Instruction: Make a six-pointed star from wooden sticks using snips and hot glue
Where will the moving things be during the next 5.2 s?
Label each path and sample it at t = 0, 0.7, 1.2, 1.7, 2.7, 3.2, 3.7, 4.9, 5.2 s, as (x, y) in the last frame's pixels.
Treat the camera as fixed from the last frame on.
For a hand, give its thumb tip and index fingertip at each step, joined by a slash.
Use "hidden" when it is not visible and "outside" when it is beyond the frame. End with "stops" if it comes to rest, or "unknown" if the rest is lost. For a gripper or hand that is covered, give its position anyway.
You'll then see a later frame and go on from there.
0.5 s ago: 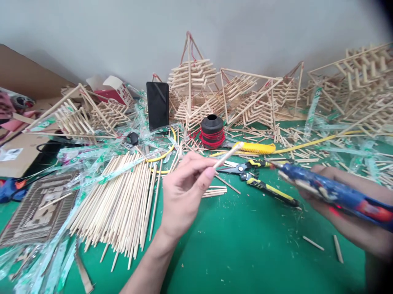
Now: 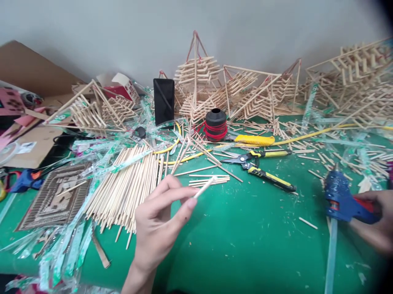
short wooden stick: (201, 190) (204, 194) (223, 194) (228, 190) (229, 190) (227, 189) (227, 190) (229, 192) (229, 192)
short wooden stick: (230, 173) (229, 174) (256, 195) (257, 192) (258, 194) (250, 194) (257, 191) (251, 194) (251, 195)
left hand: (197, 200)/(202, 191) (203, 199)/(205, 199) (220, 196)/(225, 197) (227, 193)/(233, 188) (226, 192)/(230, 191) (224, 191)/(229, 192) (224, 191)/(228, 194) (227, 193)/(233, 193) (228, 193)/(232, 192)

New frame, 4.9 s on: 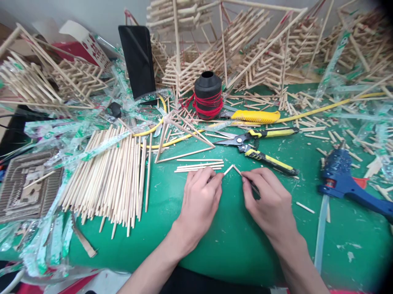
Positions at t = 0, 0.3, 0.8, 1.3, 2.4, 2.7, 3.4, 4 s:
short wooden stick: (221, 178) (222, 179) (221, 195) stops
short wooden stick: (246, 180) (246, 180) (250, 188) stops
short wooden stick: (198, 171) (198, 171) (203, 170) (205, 174) (234, 211) stops
left hand: (219, 180)/(225, 179) (220, 180)/(225, 179) (198, 170)/(200, 169) (200, 176)/(203, 175) (208, 211)/(205, 205) (209, 209)/(207, 208) stops
right hand: (246, 180)/(239, 175) (244, 179)/(238, 175) (256, 180)/(251, 173) (278, 199)/(270, 195) (264, 218)/(259, 213) (265, 218)/(261, 213) stops

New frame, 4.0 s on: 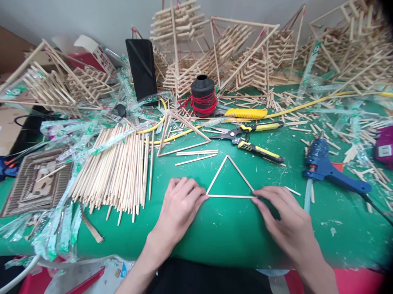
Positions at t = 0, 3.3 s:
short wooden stick: (230, 197) (229, 124)
left hand: (207, 193)/(205, 195) (226, 129)/(231, 127)

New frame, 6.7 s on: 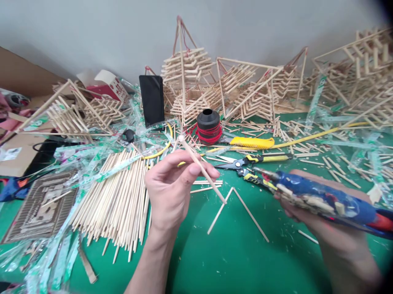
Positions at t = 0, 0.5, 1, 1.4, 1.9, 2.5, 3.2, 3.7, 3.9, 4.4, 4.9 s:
blue hot glue gun: (329, 202) (316, 212) (307, 210) (307, 210) (308, 211) (319, 214) (322, 218) (320, 218) (321, 218) (323, 223) (330, 218)
short wooden stick: (203, 171) (188, 165) (191, 166) (192, 166) (193, 165) (197, 165) (199, 166) (200, 169) (201, 170) (201, 173) (207, 171)
left hand: (207, 166)/(203, 161) (188, 163)/(182, 164) (191, 162)/(185, 162) (189, 161)/(183, 163) (188, 161)/(182, 158) (185, 158)/(180, 155) (190, 159)/(183, 153) (194, 161)/(184, 154) (194, 161)/(184, 155) (192, 162)/(183, 159) (196, 163)/(182, 162)
right hand: (275, 202)/(284, 208) (274, 212)/(279, 219) (266, 218)/(290, 222) (265, 219)/(282, 218) (265, 218)/(288, 221) (269, 209)/(302, 223) (277, 216)/(303, 231) (270, 208)/(302, 228) (267, 207)/(300, 230) (276, 214)/(297, 230) (277, 210)/(290, 222)

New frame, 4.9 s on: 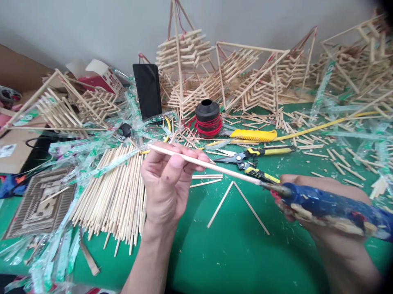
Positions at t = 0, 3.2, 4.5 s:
blue hot glue gun: (338, 212) (354, 200) (356, 242)
short wooden stick: (204, 164) (196, 179) (212, 231)
left hand: (192, 155)/(178, 155) (193, 183)/(179, 185) (243, 254)/(225, 231)
right hand: (280, 204)/(293, 216) (299, 192)/(323, 199) (240, 240)/(223, 238)

